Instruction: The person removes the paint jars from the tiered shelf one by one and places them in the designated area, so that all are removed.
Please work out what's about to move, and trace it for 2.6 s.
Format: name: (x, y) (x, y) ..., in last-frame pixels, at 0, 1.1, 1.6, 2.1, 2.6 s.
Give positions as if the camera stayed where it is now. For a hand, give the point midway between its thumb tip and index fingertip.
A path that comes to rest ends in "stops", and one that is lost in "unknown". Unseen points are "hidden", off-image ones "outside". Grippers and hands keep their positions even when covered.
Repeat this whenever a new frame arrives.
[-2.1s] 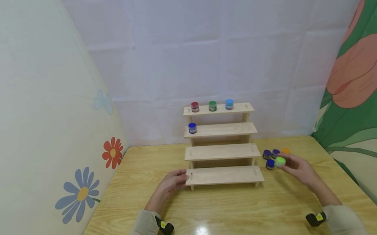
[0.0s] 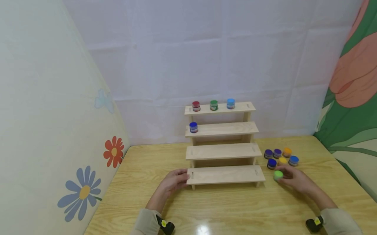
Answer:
right hand: (262, 173) (246, 144) (223, 134) (209, 129) (198, 126)

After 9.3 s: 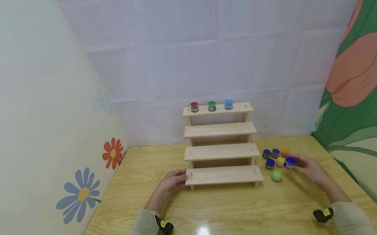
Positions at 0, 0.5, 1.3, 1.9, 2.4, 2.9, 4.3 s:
dark blue paint jar: (289, 163) (291, 167) (289, 170) (289, 171) (288, 171) (288, 171) hidden
right hand: (273, 159) (274, 164) (273, 168) (272, 169) (272, 162) (261, 141) (223, 103)

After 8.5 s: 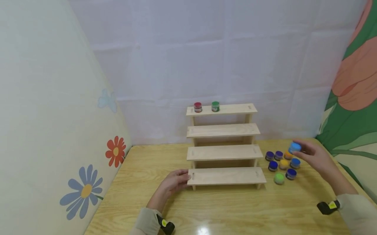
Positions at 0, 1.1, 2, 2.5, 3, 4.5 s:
light blue paint jar: (295, 149) (305, 164) (305, 171) (304, 173) (303, 173) hidden
right hand: (279, 145) (288, 161) (289, 167) (288, 169) (288, 165) (240, 114)

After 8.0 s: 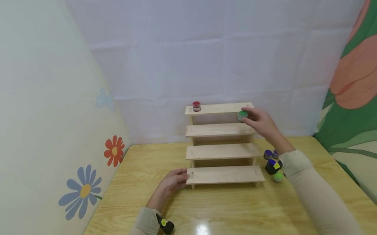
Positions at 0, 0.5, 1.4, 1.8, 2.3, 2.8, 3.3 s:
dark green paint jar: (243, 116) (259, 130) (281, 166) (283, 175) (285, 182) (284, 189) (283, 192)
right hand: (229, 114) (244, 127) (267, 162) (268, 170) (269, 178) (268, 186) (267, 189)

